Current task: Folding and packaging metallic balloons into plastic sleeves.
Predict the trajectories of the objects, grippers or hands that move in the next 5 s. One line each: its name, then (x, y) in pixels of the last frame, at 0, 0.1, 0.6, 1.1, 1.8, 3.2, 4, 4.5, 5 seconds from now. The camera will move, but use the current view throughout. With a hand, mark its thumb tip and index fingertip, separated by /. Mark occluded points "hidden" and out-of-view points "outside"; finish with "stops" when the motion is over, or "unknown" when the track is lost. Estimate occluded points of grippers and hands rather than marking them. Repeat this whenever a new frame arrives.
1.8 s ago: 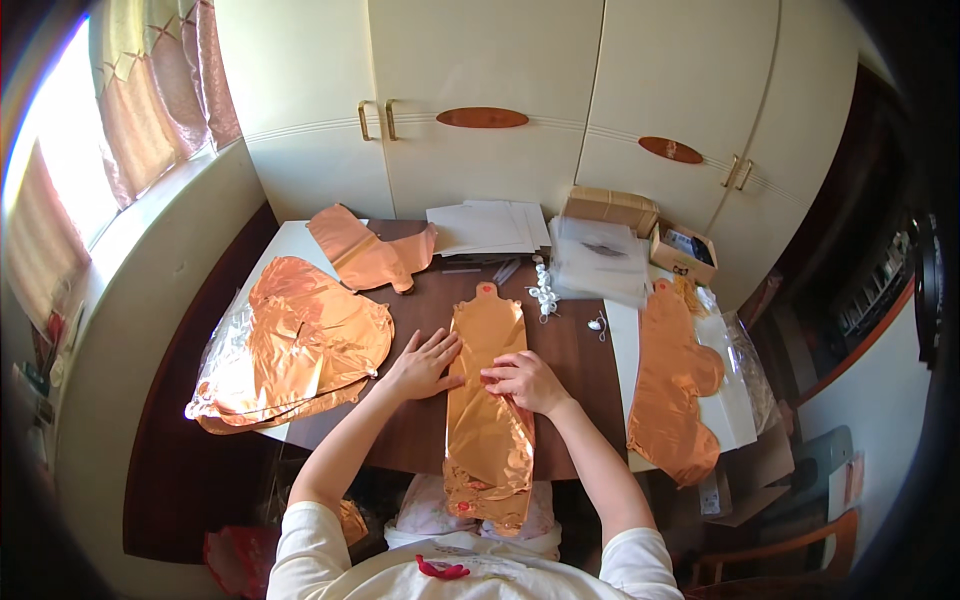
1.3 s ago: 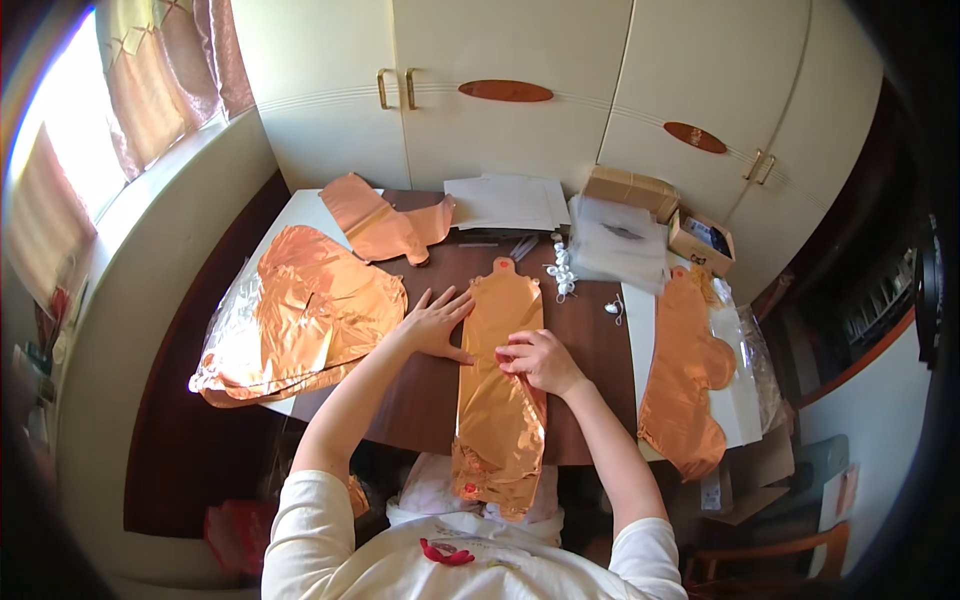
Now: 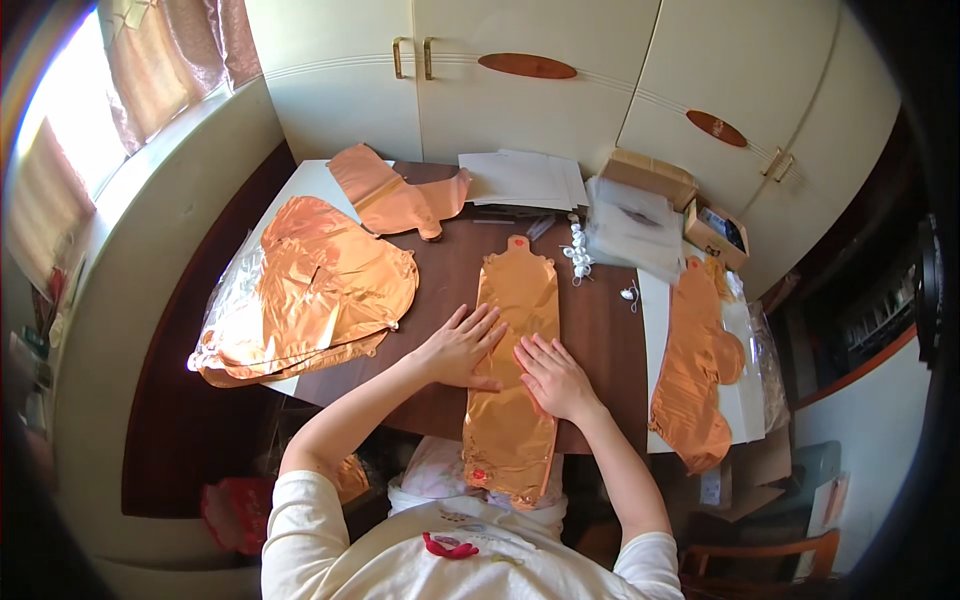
white cardboard backing card: (514, 180) (514, 180) (514, 180) (514, 180) (514, 180) (514, 180) (521, 171) (530, 305) (515, 332)
left hand: (499, 387)/(502, 322) (497, 389)/(502, 323) (492, 364)/(495, 303) (481, 342)/(484, 272) (480, 348)/(485, 273) (479, 218)/(478, 213) (469, 176)/(468, 172) (457, 332)/(470, 319) (447, 374)/(460, 359)
right hand: (522, 377)/(517, 347) (520, 378)/(513, 351) (516, 384)/(508, 361) (512, 391)/(507, 364) (486, 425)/(464, 407) (533, 333)/(549, 295) (528, 335)/(546, 294) (595, 324)/(603, 295) (563, 360)/(558, 346)

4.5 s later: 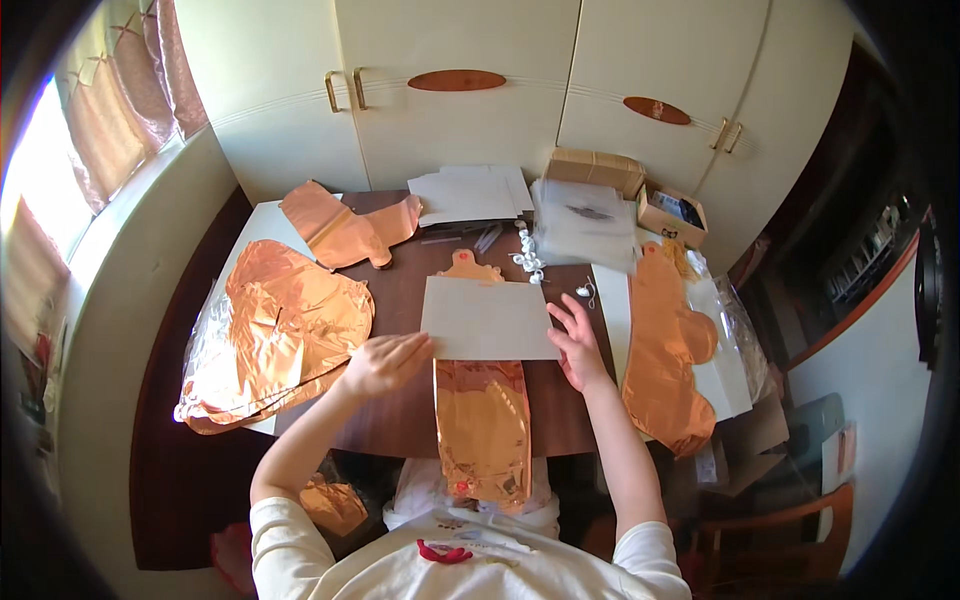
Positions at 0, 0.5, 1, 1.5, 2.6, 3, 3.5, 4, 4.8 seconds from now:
long copper foil balloon: (480, 384) (480, 384) (480, 384) (477, 437) (473, 375) (471, 375) (470, 376) (468, 389) (467, 386)
white cardboard backing card: (487, 318) (477, 346) (476, 348) (477, 375) (480, 379) (479, 379) (479, 379) (476, 393) (475, 395)
left hand: (416, 355)/(427, 341) (415, 396)/(425, 380) (443, 439)/(450, 387) (438, 467)/(452, 420) (443, 417)/(438, 413) (445, 418)/(439, 414) (444, 414)/(438, 413) (441, 436)/(435, 427) (501, 487)/(507, 431)
right hand: (554, 327)/(560, 296) (528, 366)/(522, 354) (526, 393)/(508, 382) (541, 468)/(517, 419) (512, 400)/(527, 386) (512, 408)/(535, 398) (511, 404)/(530, 391) (510, 416)/(530, 388) (512, 441)/(534, 389)

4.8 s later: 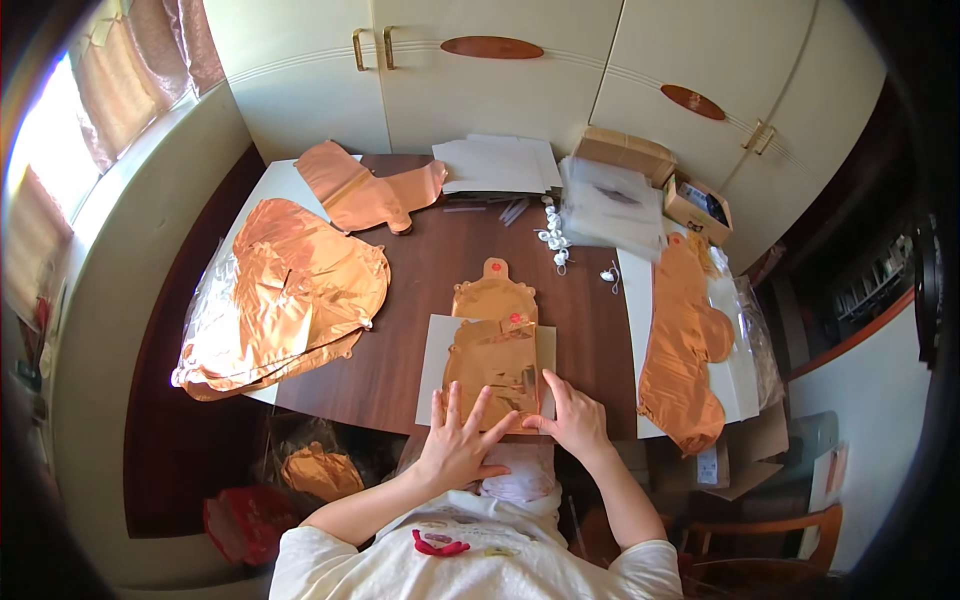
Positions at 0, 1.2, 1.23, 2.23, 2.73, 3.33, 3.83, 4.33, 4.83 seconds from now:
white cardboard backing card: (486, 375) (486, 375) (486, 375) (486, 375) (488, 370) (573, 276) (484, 407) (483, 412) (485, 403)
right hand: (522, 423)/(548, 371) (519, 352)/(529, 311) (523, 351)/(533, 310) (525, 323)/(545, 285) (548, 327)/(547, 317) (666, 293)/(663, 283) (547, 363)/(544, 353) (460, 380)/(452, 365) (456, 322)/(457, 308)

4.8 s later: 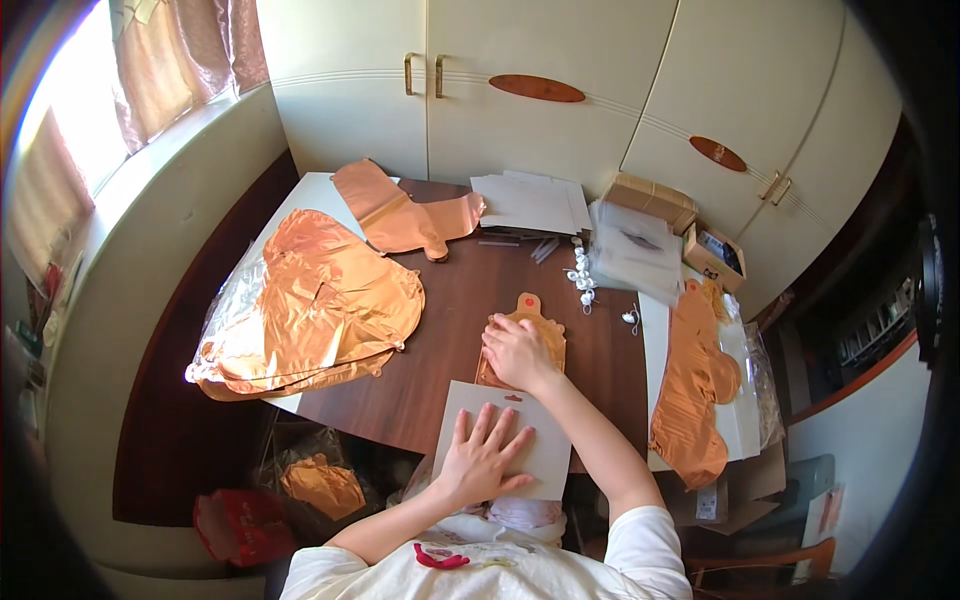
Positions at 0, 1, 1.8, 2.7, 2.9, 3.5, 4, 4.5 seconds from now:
long copper foil balloon: (528, 354) (518, 354) (520, 351) (522, 350) (521, 369) (515, 417) stops
right hand: (484, 351)/(485, 337) (538, 372)/(539, 336) (539, 346)/(563, 309) (542, 368)/(544, 356) (539, 385)/(540, 371) (540, 417)/(529, 402) (537, 422)/(531, 414) (542, 427)/(535, 425)

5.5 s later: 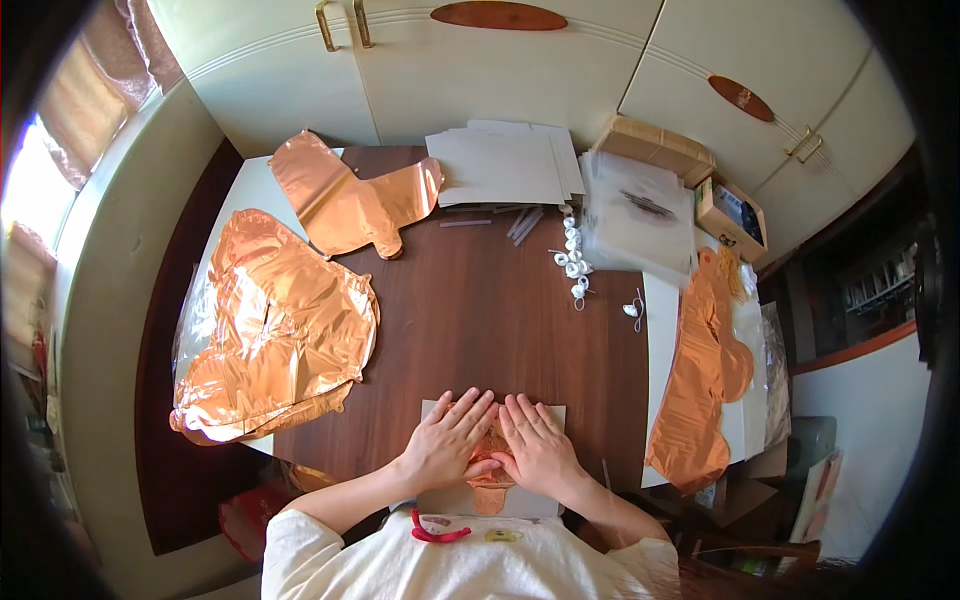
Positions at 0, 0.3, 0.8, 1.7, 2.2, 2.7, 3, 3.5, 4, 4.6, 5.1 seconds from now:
long copper foil balloon: (492, 447) (493, 446) (487, 450) (488, 445) (497, 438) (500, 438) (495, 436) (487, 432) (487, 432) (475, 436) (465, 439)
white cardboard backing card: (490, 456) (490, 457) (488, 452) (489, 449) (489, 449) (489, 449) (489, 449) (489, 449) (487, 452) (407, 490) (472, 367)
left hand: (497, 464)/(491, 404) (481, 455)/(470, 397) (505, 434)/(514, 385) unknown

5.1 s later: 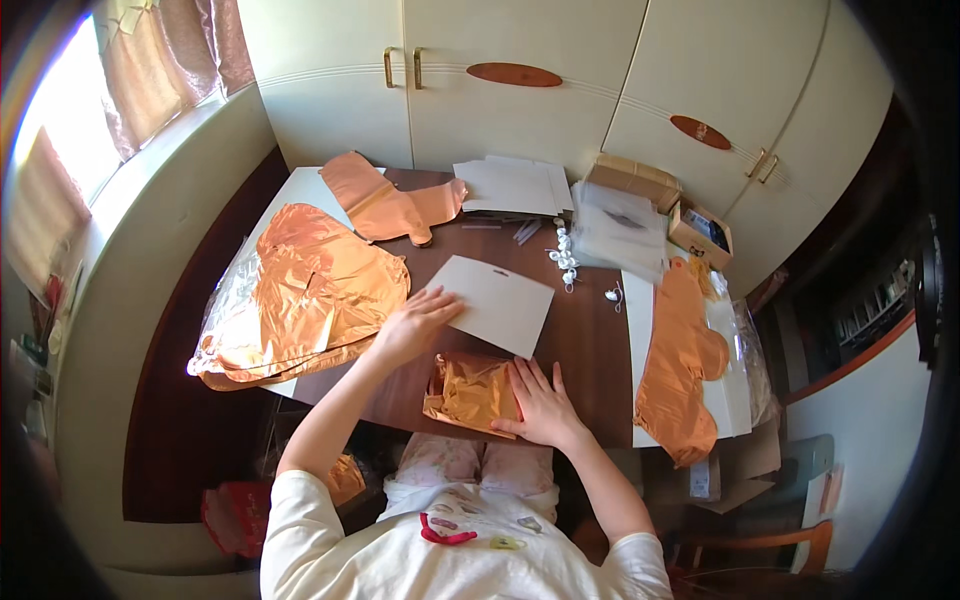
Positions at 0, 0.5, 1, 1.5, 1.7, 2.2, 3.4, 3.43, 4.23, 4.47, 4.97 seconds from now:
long copper foil balloon: (474, 394) (476, 392) (496, 377) (492, 375) (492, 380) (488, 384) (537, 374) (544, 373) (537, 359) (528, 343) (527, 343)
white cardboard backing card: (489, 303) (485, 293) (485, 293) (485, 293) (485, 293) (485, 293) (479, 298) (476, 301) (517, 444) (523, 420) (516, 416)
left hand: (440, 325)/(459, 301) (427, 440)/(415, 407) (454, 407)/(453, 380) (499, 462)/(494, 417) (499, 465)/(501, 414) (497, 465)/(486, 418) (458, 356)/(451, 324) (460, 365)/(449, 330) (452, 456)/(473, 453) (458, 448)/(488, 433) (534, 455)/(539, 404)
right hand: (492, 424)/(517, 361) (503, 442)/(499, 362) (520, 350)/(518, 332) (511, 366)/(513, 337) (514, 376)/(506, 348) (504, 414)/(490, 385) (577, 357)/(574, 350) (585, 358)/(582, 351) (561, 346)/(554, 344) (548, 347)/(543, 345) (548, 348)/(541, 342)

